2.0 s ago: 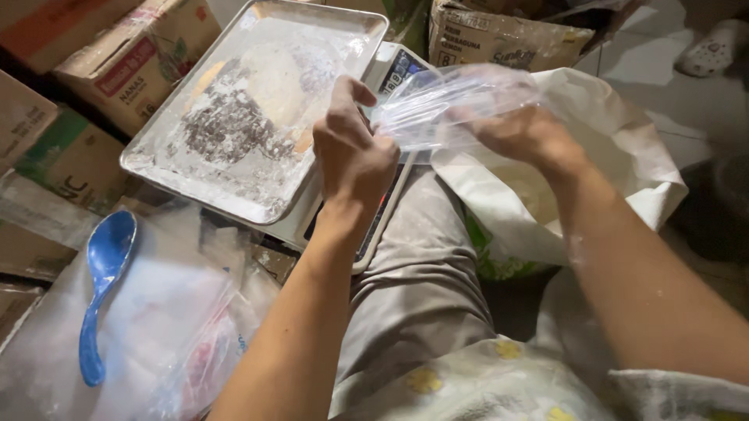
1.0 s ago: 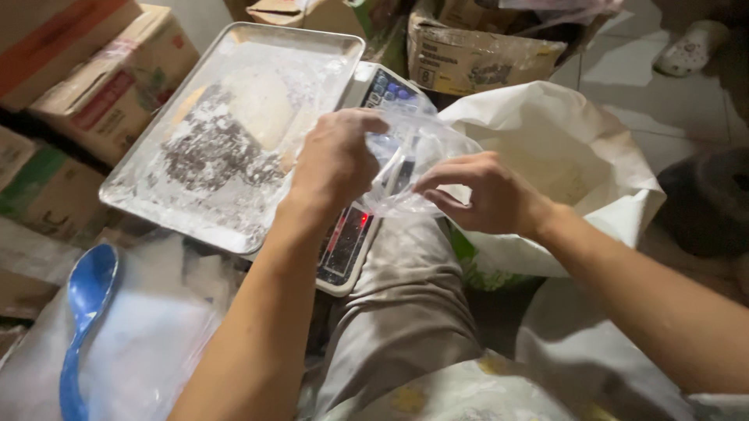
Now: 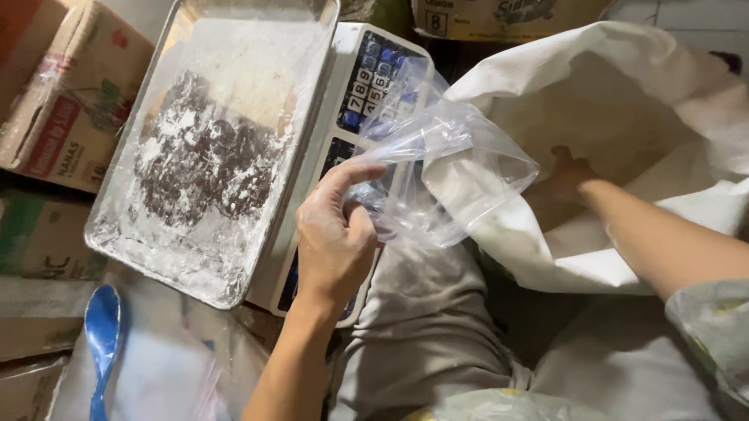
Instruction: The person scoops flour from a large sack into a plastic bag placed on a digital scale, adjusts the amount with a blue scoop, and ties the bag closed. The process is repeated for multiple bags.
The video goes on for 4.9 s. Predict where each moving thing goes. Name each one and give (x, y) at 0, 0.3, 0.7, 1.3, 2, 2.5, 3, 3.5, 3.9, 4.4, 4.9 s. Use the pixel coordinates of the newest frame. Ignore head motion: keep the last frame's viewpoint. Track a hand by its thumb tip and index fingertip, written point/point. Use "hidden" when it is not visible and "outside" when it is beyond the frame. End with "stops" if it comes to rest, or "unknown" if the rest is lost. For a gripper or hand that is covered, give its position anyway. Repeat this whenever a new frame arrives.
clear plastic bag: (445, 164) (440, 160) (443, 155) (441, 166) (442, 163) (443, 163) (443, 166) (437, 164) (427, 169) (431, 179) (409, 188)
translucent plastic scoop cup: hidden hidden (545, 135) (522, 140) hidden hidden hidden hidden hidden (569, 199) (577, 183)
left hand: (351, 214)/(383, 167) (343, 205)/(373, 160) (346, 200)/(374, 158) (344, 205)/(372, 166) (348, 206)/(374, 166) (343, 208)/(370, 165) (348, 212)/(374, 172) (346, 220)/(374, 173) (346, 234)/(369, 170) (352, 244)/(373, 177) (369, 237)/(340, 179)
right hand: (521, 192)/(557, 150) (527, 177)/(570, 141) (540, 138)/(591, 94) (520, 157)/(536, 105) (511, 203)/(508, 165) (543, 200)/(542, 165) (526, 193)/(523, 157) (522, 225)/(514, 192) (540, 225)/(534, 191) (565, 198)/(563, 178) (613, 174)/(614, 174)

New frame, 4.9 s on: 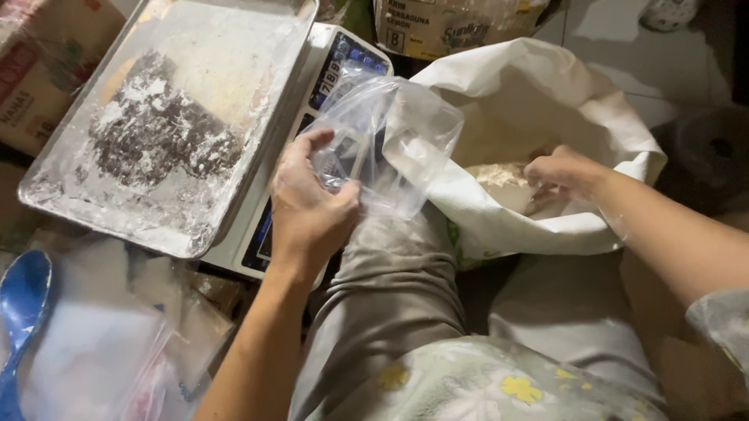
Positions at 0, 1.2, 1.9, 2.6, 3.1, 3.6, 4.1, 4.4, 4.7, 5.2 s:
clear plastic bag: (386, 140) (415, 148) (444, 148) (394, 167) (394, 174) (391, 176) (385, 168) (383, 164) (384, 157) (377, 144)
translucent plastic scoop cup: (506, 187) (527, 103) (498, 70) (384, 114) (378, 109) (374, 113) (379, 83) (393, 78) (403, 57) (454, 52)
left hand: (350, 180)/(326, 131) (403, 127)/(395, 124) (467, 89)/(468, 47) (351, 137)/(341, 74) (351, 140)/(337, 84) (360, 135)/(335, 83) (329, 154)/(323, 85) (325, 155)/(319, 88) (322, 150)/(315, 85) (324, 149)/(311, 88)
right hand: (531, 179)/(532, 180) (598, 80)/(592, 67) (468, 83)/outside (375, 135)/(379, 71) (352, 136)/(377, 53) (346, 145)/(377, 45) (359, 87)/outside (385, 43)/outside (420, 20)/outside (522, 3)/outside

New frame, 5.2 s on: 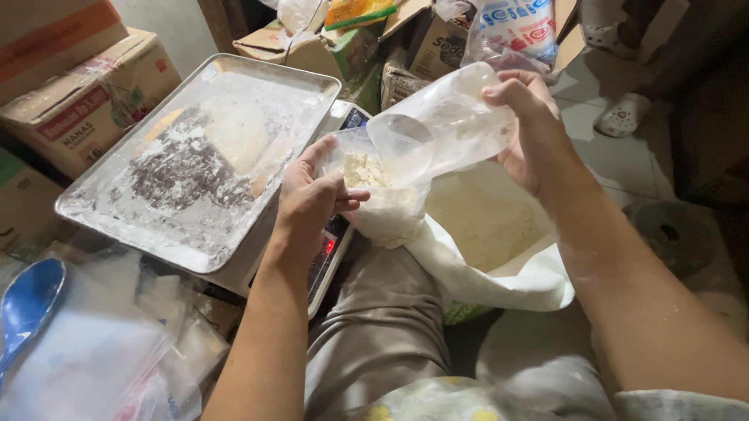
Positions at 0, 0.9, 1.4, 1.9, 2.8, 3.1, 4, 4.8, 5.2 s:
clear plastic bag: (380, 187) (379, 181) (383, 172) (386, 166) (388, 168) (389, 168) (384, 169) stops
translucent plastic scoop cup: (445, 123) (524, 163) (488, 206) (502, 201) (512, 200) (507, 208) (506, 220) (468, 254) (475, 258)
right hand: (491, 94)/(496, 71) (578, 143)/(547, 137) (480, 214)/(486, 173) (494, 215)/(497, 179) (495, 205)/(509, 176) (495, 210)/(510, 178) (499, 236)/(526, 201) (459, 260)/(459, 250) (475, 256)/(474, 251)

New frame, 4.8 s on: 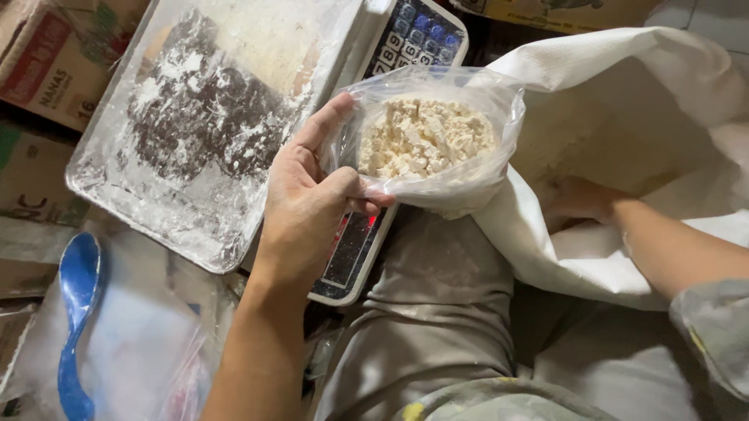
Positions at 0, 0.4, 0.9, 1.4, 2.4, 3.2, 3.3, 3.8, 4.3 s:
clear plastic bag: (431, 143) (429, 148) (419, 158) (418, 172) (436, 175) (426, 212) (427, 218) (423, 229) (434, 213)
translucent plastic scoop cup: (550, 201) (560, 205) (578, 193) (590, 183) (592, 67) (429, 114) (416, 127) (386, 176) (421, 148)
left hand: (353, 181)/(349, 96) (353, 189)/(344, 107) (352, 196)/(339, 113) (350, 198)/(337, 115) (381, 161)/(371, 77) (382, 166)/(404, 81) (377, 173)/(404, 87) (363, 179)/(390, 92) (357, 179)/(378, 89)
right hand: (537, 212)/(538, 192) (561, 205)/(559, 193) (590, 191)/(585, 167) (651, 173)/(641, 165) (716, 17)/outside (399, 137)/(439, 4) (390, 134)/(415, 8) (386, 189)/(366, 120) (502, 81)/(544, 40)

